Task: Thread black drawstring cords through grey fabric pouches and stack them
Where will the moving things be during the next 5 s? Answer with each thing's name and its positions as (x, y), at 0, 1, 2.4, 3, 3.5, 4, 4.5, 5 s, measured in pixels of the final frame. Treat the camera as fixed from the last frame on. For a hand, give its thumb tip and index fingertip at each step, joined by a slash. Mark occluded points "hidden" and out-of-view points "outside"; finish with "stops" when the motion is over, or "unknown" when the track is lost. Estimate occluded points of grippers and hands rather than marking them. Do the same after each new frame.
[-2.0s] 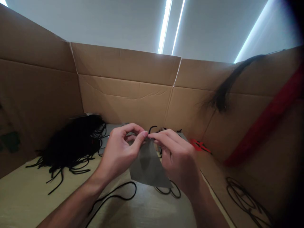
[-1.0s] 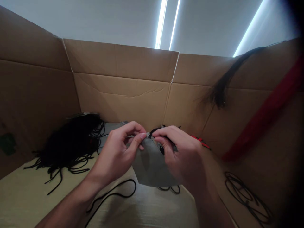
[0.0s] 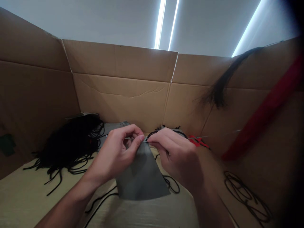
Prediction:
grey INTEX fabric pouch: (142, 174) (139, 161) (111, 146) (112, 149) (157, 138) (147, 137) (153, 149) (151, 147)
black drawstring cord: (151, 134) (151, 137) (144, 136) (149, 136) (160, 115) (159, 130) (164, 165) (161, 139)
thin metal threading needle: (204, 136) (200, 150) (157, 138) (149, 148) (137, 205) hidden hidden hidden
left hand: (145, 136)/(144, 144) (143, 137)/(146, 145) (133, 129)/(135, 136) (139, 134)/(143, 140) (168, 181)/(144, 184) (145, 135)/(149, 136) (145, 136)/(154, 138) (144, 135)/(153, 137)
right hand: (154, 141)/(147, 146) (153, 140)/(147, 145) (167, 141)/(166, 150) (156, 140)/(151, 149) (163, 127)/(163, 115) (154, 134)/(153, 130) (158, 135)/(155, 136) (163, 142)/(163, 143)

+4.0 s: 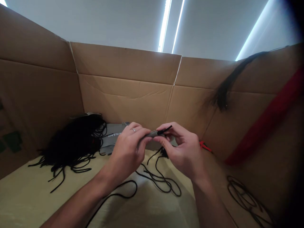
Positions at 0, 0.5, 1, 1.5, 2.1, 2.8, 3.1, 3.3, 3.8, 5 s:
grey INTEX fabric pouch: (151, 138) (157, 150) (154, 148) (152, 149) (147, 151) (147, 165) (152, 171) (159, 169) (154, 160) (142, 153)
black drawstring cord: (163, 131) (167, 166) (165, 141) (157, 164) (156, 162) (157, 170) (161, 175) (170, 172) (160, 160) (173, 132)
thin metal threading needle: hidden hidden hidden hidden (154, 134) (153, 139) (163, 153) (169, 150) (158, 135) (144, 123)
left hand: (148, 136)/(153, 137) (149, 137)/(157, 139) (148, 136)/(157, 138) (143, 136)/(153, 134) (144, 136)/(150, 135) (147, 140)/(153, 143) (153, 147)/(156, 151) (155, 145)/(167, 131) (150, 135)/(158, 139) (137, 126)/(142, 132)
right hand: (157, 136)/(157, 131) (162, 136)/(159, 137) (167, 144)/(167, 144) (164, 137)/(161, 138) (163, 133)/(166, 140) (163, 138)/(159, 140) (164, 137)/(164, 140) (158, 136)/(161, 136) (163, 138)/(162, 135) (244, 125)/(221, 144)

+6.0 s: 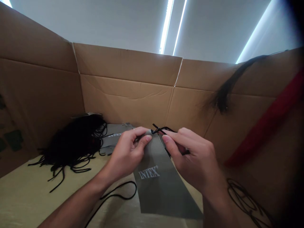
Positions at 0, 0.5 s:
grey INTEX fabric pouch: (159, 181) (160, 164)
black drawstring cord: (161, 129) (167, 135)
right hand: (165, 136)/(158, 135) (163, 133)/(167, 135)

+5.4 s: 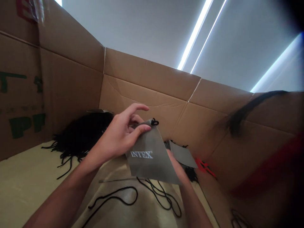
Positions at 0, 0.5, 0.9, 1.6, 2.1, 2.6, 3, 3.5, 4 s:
grey INTEX fabric pouch: (150, 155) (161, 175) (160, 171) (159, 167) (173, 148) (177, 147) (179, 147) (185, 147) (187, 149)
black drawstring cord: (155, 122) (178, 152) (177, 150) (177, 149) (206, 147) (210, 147) (214, 146) (220, 144) (224, 145)
black drawstring cord: hidden hidden hidden hidden (150, 128) (154, 131) (155, 134) (154, 133) (156, 139)
left hand: (150, 126)/(148, 114) (163, 151)/(164, 140) (165, 150)/(166, 151) (163, 146)/(165, 148) (154, 126)/(154, 127) (157, 128)/(151, 130) (157, 130)/(152, 139) (152, 129)/(147, 136) (151, 141)/(148, 142)

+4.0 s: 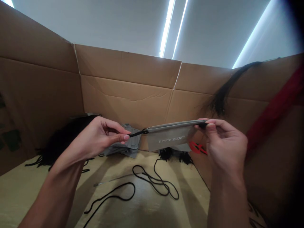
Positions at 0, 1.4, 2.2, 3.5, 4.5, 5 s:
grey INTEX fabric pouch: (171, 136) (151, 138) (147, 134) (173, 182) (154, 163) (147, 166)
black drawstring cord: (202, 125) (186, 127) (193, 122) (173, 139) (148, 146) (152, 143)
black drawstring cord: (136, 134) (117, 117) (108, 110) (141, 188) (207, 155) hidden
left hand: (131, 137)/(129, 138) (110, 114)/(109, 111) (103, 110)/(97, 104) (167, 154)/(165, 160) (151, 144)/(155, 139) (155, 145)/(152, 140)
right hand: (206, 118)/(204, 123) (194, 124)/(194, 123) (209, 122)/(215, 120) (188, 129)/(190, 127) (159, 145)/(150, 151) (163, 140)/(157, 142)

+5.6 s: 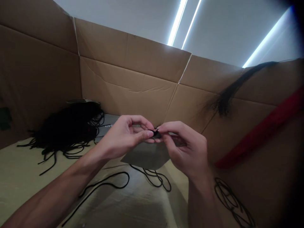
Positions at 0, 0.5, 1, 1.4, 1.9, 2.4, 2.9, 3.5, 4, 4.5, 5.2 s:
grey INTEX fabric pouch: (148, 154) (148, 164) (149, 160) (151, 151) (148, 146) (149, 147) (147, 149) (147, 150) (149, 151) (148, 157) (146, 169)
black drawstring cord: hidden hidden hidden hidden hidden hidden hidden (149, 170) (147, 177) (145, 185) (150, 216)
left hand: (161, 135)/(155, 131) (165, 141)/(157, 133) (163, 140)/(157, 131) (158, 137)/(151, 127) (154, 131)/(150, 126) (154, 131)/(150, 125) (155, 131)/(152, 125) (157, 131)/(151, 124) (157, 128)/(156, 129) (154, 128)/(157, 133) (161, 132)/(156, 130)
right hand: (164, 132)/(157, 133) (165, 128)/(162, 127) (158, 129)/(157, 129) (159, 130)/(153, 128) (155, 133)/(152, 131) (157, 132)/(153, 132) (156, 131)/(152, 130) (156, 132)/(158, 130) (159, 129)/(166, 126) (160, 132)/(162, 128) (159, 133)/(159, 131)

